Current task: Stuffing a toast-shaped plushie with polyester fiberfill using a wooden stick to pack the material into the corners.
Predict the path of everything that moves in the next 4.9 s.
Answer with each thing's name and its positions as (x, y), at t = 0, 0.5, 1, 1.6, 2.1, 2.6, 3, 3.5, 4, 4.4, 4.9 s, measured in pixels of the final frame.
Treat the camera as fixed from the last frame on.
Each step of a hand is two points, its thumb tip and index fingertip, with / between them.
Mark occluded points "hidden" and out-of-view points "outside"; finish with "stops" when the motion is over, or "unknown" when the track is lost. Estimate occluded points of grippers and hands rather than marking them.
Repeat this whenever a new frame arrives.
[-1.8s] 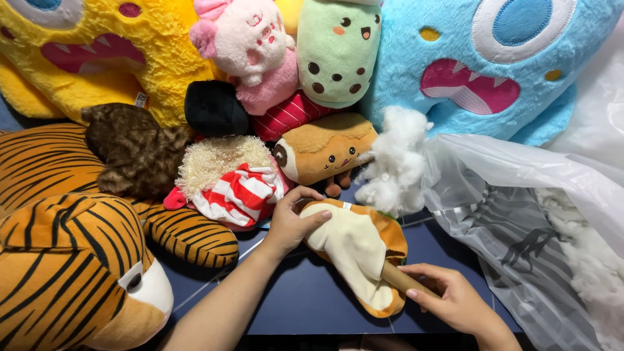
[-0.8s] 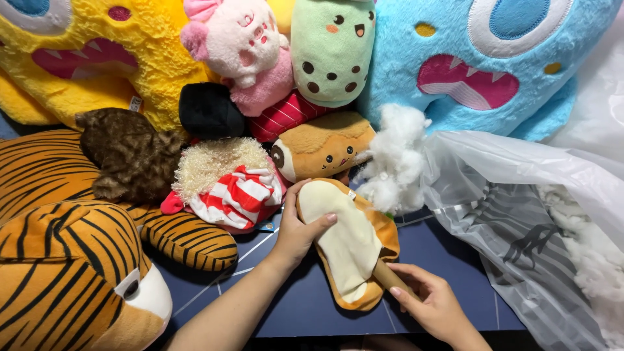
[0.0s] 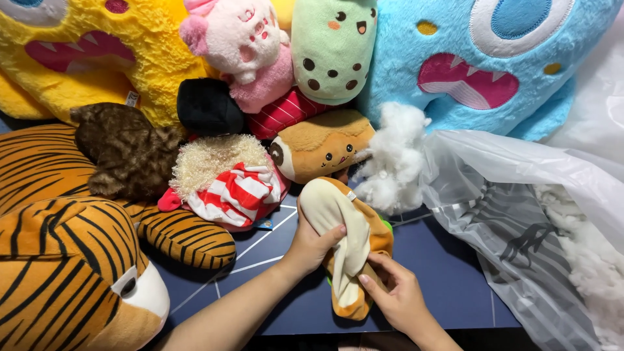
toast-shaped plushie: (349, 244) (330, 232) (340, 238) (332, 235) (332, 234) (336, 243) (349, 239) (329, 230) (329, 235) (340, 241) (353, 250)
wooden stick: (373, 277) (381, 274) (389, 274) (384, 267) (386, 278) (374, 290) (376, 272) (375, 282) (382, 279) (390, 276) (394, 268)
left hand: (344, 227)/(315, 191) (318, 206)/(282, 174) (341, 232)/(314, 187) (297, 209)/(311, 175) (318, 212)/(309, 173) (333, 229)/(331, 203) (359, 247)/(352, 219) (314, 206)/(295, 179) (324, 223)/(314, 196) (336, 224)/(330, 199) (356, 257)/(359, 230)
right hand: (361, 276)/(359, 256) (386, 285)/(380, 264) (385, 279)/(383, 257) (383, 274)/(381, 252) (390, 287)/(385, 265) (368, 289)/(360, 273) (359, 270)/(359, 248) (377, 290)/(370, 269) (382, 284)/(377, 263) (388, 281)/(386, 259) (387, 269)/(388, 248)

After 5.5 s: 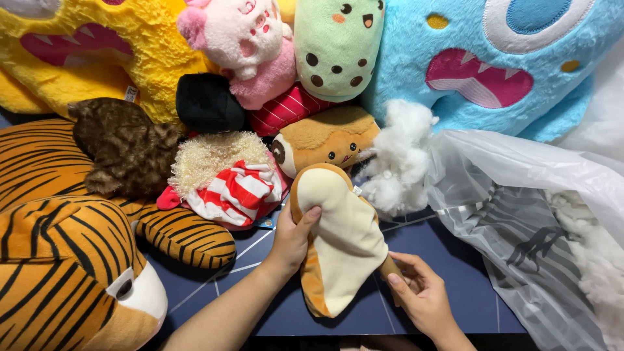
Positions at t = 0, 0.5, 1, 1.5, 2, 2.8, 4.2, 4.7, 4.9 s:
toast-shaped plushie: (339, 237) (333, 240) (350, 235) (350, 237) (355, 247) (374, 235) (373, 244) (372, 246) (371, 253)
wooden stick: (392, 270) (379, 288) (377, 269) (413, 276) (418, 277) (433, 257) (434, 254) (427, 255) (411, 257)
left hand: (318, 208)/(314, 185) (324, 218)/(318, 181) (354, 241)/(342, 210) (310, 223)/(319, 187) (334, 227)/(316, 177) (332, 243)/(340, 201) (338, 243)/(340, 205) (343, 247)/(341, 206) (342, 232)/(344, 213)
right hand: (391, 276)/(388, 257) (374, 291)/(368, 273) (360, 263)/(360, 250) (413, 285)/(404, 264) (421, 288)/(411, 266) (450, 277)/(440, 250) (447, 265)/(436, 245) (434, 263)/(425, 244) (405, 260)/(399, 246)

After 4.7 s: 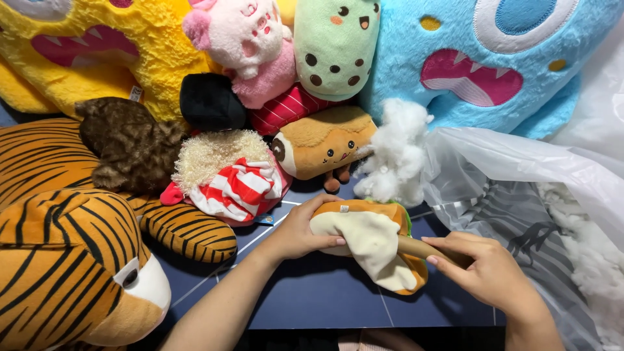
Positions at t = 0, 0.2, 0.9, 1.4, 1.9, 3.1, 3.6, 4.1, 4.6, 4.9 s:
toast-shaped plushie: (371, 242) (371, 249) (368, 242) (365, 244) (366, 235) (356, 223) (362, 217) stops
wooden stick: (425, 251) (410, 253) (423, 249) (404, 239) (432, 251) (437, 235) (439, 217) (423, 220) (419, 223) (417, 222)
left hand: (343, 243)/(341, 204) (343, 228)/(344, 210) (332, 210)/(331, 207) (328, 211)/(335, 198) (328, 227)/(336, 193) (335, 226)/(325, 187) (331, 212)/(327, 183) (332, 209)/(326, 184) (331, 202)/(325, 184) (328, 203)/(323, 184)
right hand: (432, 259)/(423, 241) (404, 256)/(399, 243) (422, 256)/(416, 237) (397, 245)/(392, 231) (447, 269)/(438, 244) (453, 234)/(440, 229) (453, 214)/(440, 212) (427, 217)/(407, 213) (423, 220)/(401, 225) (421, 218)/(399, 225)

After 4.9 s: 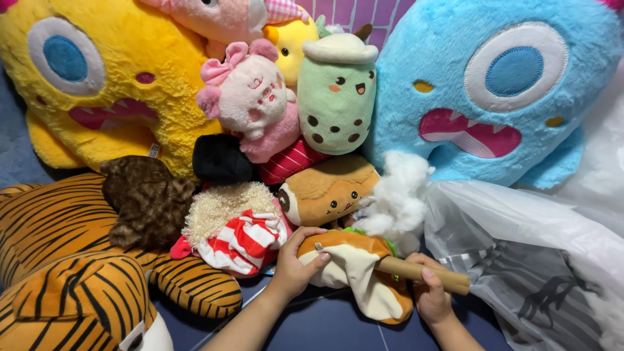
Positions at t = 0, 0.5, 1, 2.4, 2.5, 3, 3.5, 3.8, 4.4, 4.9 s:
toast-shaped plushie: (359, 269) (359, 267) (357, 267) (367, 280) (367, 281) (361, 278) (353, 275) (355, 275) (354, 270) (353, 278)
wooden stick: (421, 273) (422, 273) (427, 273) (455, 294) (453, 296) (441, 310) (407, 305) (432, 296) (412, 297) (430, 311)
left hand: (329, 254)/(325, 233) (328, 253)/(325, 234) (322, 252)/(319, 226) (327, 259)/(330, 240) (337, 277)/(339, 243) (338, 270)/(336, 236) (336, 268)/(329, 231) (327, 253)/(328, 236) (315, 259)/(322, 226) (322, 246)/(329, 228)
right hand: (424, 269)/(404, 274) (425, 268)/(403, 275) (429, 271)/(410, 264) (475, 301)/(477, 294) (467, 307)/(467, 299) (462, 327)/(450, 306) (403, 312)/(398, 291) (441, 312)/(438, 291) (415, 305)/(413, 285) (445, 326)/(437, 304)

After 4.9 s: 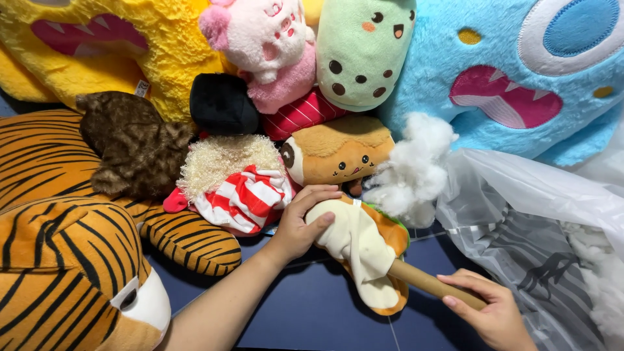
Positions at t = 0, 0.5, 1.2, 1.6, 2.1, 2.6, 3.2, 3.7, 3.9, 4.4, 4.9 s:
toast-shaped plushie: (363, 249) (364, 245) (350, 243) (356, 248) (352, 244) (342, 235) (356, 249) (374, 245) (377, 247) (372, 249) (367, 249)
wooden stick: (432, 285) (401, 283) (402, 286) (394, 291) (383, 289) (415, 280) (406, 273) (445, 276) (455, 276) (439, 283) (418, 272)
left hand: (333, 213)/(340, 195) (344, 231)/(334, 189) (306, 210)/(307, 188) (346, 227)/(301, 185) (349, 231)/(307, 191) (330, 216)/(282, 176) (356, 245)/(347, 216) (341, 230)/(326, 192) (344, 241)/(338, 187) (345, 244)/(343, 193) (342, 244)/(345, 200)
right hand: (446, 299)/(440, 278) (399, 290)/(400, 272) (403, 295)/(403, 277) (383, 290)/(385, 274) (369, 287)/(371, 267) (424, 299)/(426, 278) (395, 273)/(398, 253) (443, 283)/(447, 263) (456, 284)/(458, 264) (447, 282)/(433, 268) (407, 273)/(403, 258)

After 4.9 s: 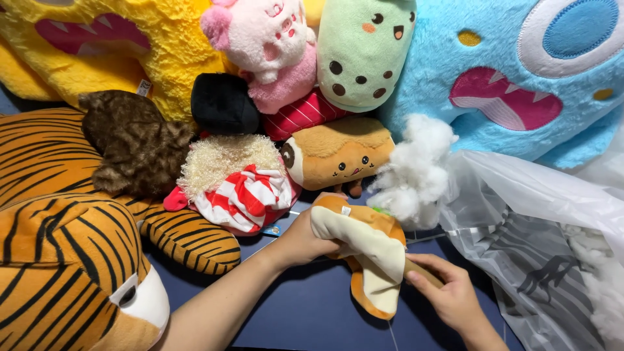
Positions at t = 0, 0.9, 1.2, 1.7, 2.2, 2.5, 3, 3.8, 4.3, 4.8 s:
toast-shaped plushie: (369, 250) (359, 259) (360, 259) (358, 251) (358, 256) (357, 254) (359, 248) (367, 263) (366, 267) (362, 265)
wooden stick: (419, 274) (414, 283) (410, 288) (395, 289) (409, 294) (398, 279) (394, 273) (421, 278) (420, 288) (415, 285)
left hand: (343, 245)/(346, 201) (330, 215)/(341, 199) (342, 227)/(344, 205) (314, 204)/(328, 184) (328, 213)/(340, 197) (335, 215)/(334, 184) (346, 221)/(324, 185) (341, 227)/(347, 210) (327, 207)/(348, 204) (336, 228)/(344, 218)
right hand: (408, 275)/(404, 259) (421, 281)/(405, 271) (410, 280)/(395, 270) (384, 290)/(388, 270) (414, 276)/(395, 288) (404, 275)/(392, 269) (386, 270)/(387, 252) (412, 284)/(415, 260) (408, 292)/(403, 272) (403, 289)/(402, 265)

